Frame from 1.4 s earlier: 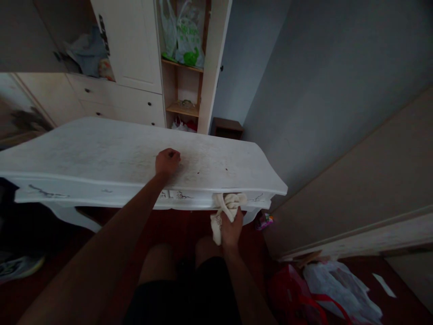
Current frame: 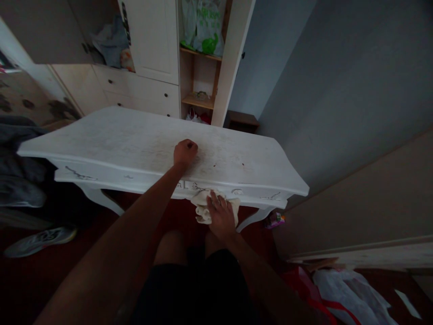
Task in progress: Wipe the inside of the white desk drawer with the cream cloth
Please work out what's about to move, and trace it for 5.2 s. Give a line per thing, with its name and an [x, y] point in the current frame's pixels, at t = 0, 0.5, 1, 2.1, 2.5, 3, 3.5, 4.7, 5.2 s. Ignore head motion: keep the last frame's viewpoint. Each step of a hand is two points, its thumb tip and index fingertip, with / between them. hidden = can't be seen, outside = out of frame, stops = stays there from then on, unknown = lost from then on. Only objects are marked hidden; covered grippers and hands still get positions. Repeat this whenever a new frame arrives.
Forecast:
cream cloth: [210, 207] [254, 211] [227, 199] [205, 206] [213, 216] [235, 157] [240, 155] [245, 157] [245, 157]
white desk drawer: [238, 193] [238, 193] [238, 193] [238, 193] [238, 193] [238, 193] [238, 193] [236, 192] [238, 203]
right hand: [214, 216]/[207, 198] [262, 222]/[254, 203] [234, 206]/[240, 189] [198, 211]/[192, 202] [217, 221]/[207, 205] [241, 164]/[238, 151] [251, 173]/[252, 149] [240, 188]/[233, 193] [245, 213]/[238, 218]

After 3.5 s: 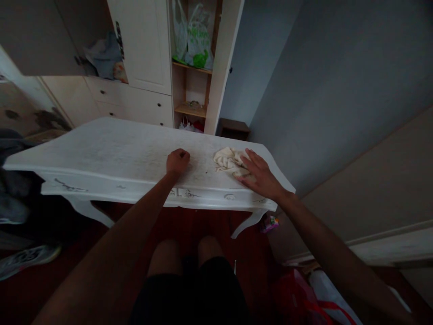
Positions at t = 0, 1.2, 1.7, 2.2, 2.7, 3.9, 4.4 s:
cream cloth: [231, 162] [236, 163] [236, 163] [236, 163] [236, 163] [242, 165] [229, 208]
white desk drawer: [229, 197] [230, 198] [232, 209] [232, 231] [230, 240] stops
left hand: [187, 156]/[190, 158] [187, 157]/[189, 158] [187, 156]/[189, 157] [188, 156]/[188, 158] [188, 156]/[189, 158] [244, 178]/[244, 154] [222, 219]/[230, 192]
right hand: [240, 179]/[240, 157] [233, 194]/[226, 199] [237, 218]/[231, 223] [243, 263]/[230, 273] [243, 286]/[231, 291] [235, 284]/[223, 289] [236, 284]/[222, 286]

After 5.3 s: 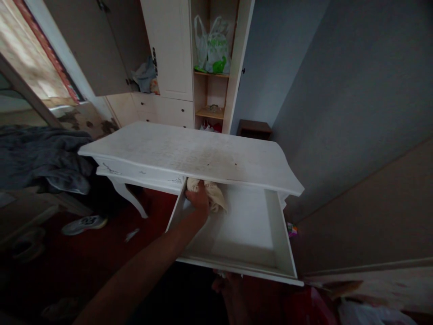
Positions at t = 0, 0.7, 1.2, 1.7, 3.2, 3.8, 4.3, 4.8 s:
cream cloth: [208, 195] [233, 190] [260, 196] [263, 208] hidden [202, 236] [205, 239] [200, 235]
white desk drawer: [233, 230] [226, 229] [224, 228] [222, 228] [230, 228] [231, 232] [233, 232] [238, 233]
left hand: [199, 182]/[193, 184] [228, 185]/[214, 180] [259, 197]/[243, 186] [259, 201]/[263, 197] unknown

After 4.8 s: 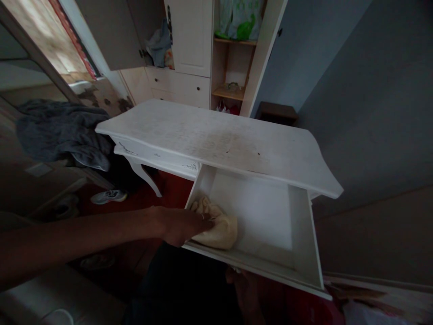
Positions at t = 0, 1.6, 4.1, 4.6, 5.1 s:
cream cloth: [214, 226] [223, 183] [288, 199] [286, 203] [292, 214]
white desk drawer: [254, 227] [253, 230] hidden hidden [236, 219]
left hand: [188, 238]/[218, 224] [221, 181]/[231, 180] [280, 187]/[264, 176] [283, 195]/[283, 180] [284, 220]/[297, 211]

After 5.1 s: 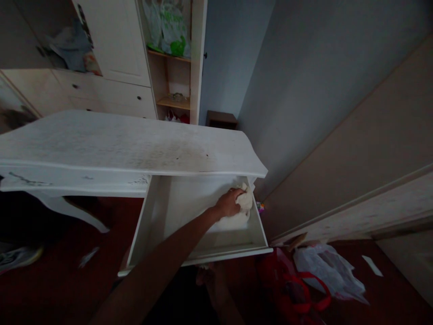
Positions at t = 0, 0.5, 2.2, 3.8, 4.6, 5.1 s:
cream cloth: [242, 200] [231, 236] [164, 245] [186, 148] stops
white desk drawer: [198, 222] [195, 221] [206, 219] [200, 220] [200, 214] [205, 202]
left hand: [237, 208]/[245, 197] [235, 232]/[252, 226] [150, 263]/[176, 254] [164, 153]/[165, 150] [163, 156]/[162, 154] [162, 156]/[162, 153]
right hand: [209, 259]/[201, 263] [208, 260]/[202, 262] [210, 260]/[201, 262] [210, 263]/[200, 267] [216, 249]/[200, 266] [213, 225]/[202, 232]

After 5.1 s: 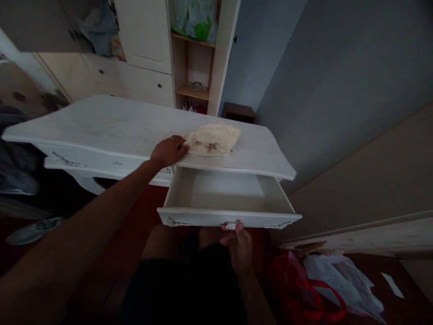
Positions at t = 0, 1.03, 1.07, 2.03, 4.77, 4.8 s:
cream cloth: [212, 141] [212, 141] [212, 141] [213, 141] [194, 190] [191, 188]
white desk drawer: [229, 199] [225, 179] stops
left hand: [188, 147]/[186, 144] [186, 145]/[186, 143] [186, 145]/[186, 143] [200, 133]/[194, 132] [183, 173]/[182, 173] [180, 172]/[179, 172]
right hand: [238, 224]/[225, 228] [230, 176]/[220, 181] [230, 175]/[219, 181] [272, 142]/[269, 151] [270, 149]/[266, 157] [270, 149]/[266, 157]

